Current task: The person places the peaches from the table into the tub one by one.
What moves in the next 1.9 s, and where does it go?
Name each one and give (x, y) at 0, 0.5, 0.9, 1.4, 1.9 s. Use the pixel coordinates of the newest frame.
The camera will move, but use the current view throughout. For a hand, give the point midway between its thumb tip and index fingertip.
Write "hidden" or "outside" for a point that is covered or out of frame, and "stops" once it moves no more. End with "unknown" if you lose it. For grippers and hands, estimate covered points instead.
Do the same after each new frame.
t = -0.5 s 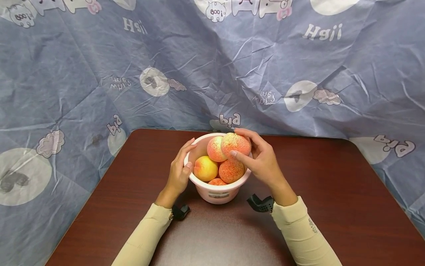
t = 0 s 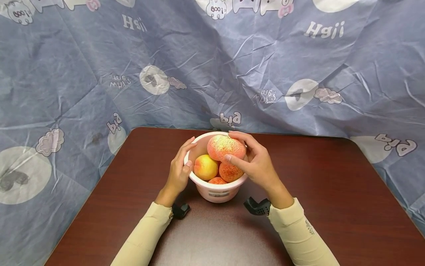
speckled red and yellow peach: (230, 149) (225, 153) (224, 156) (224, 157) (214, 175)
right hand: (233, 147) (227, 152) (225, 155) stops

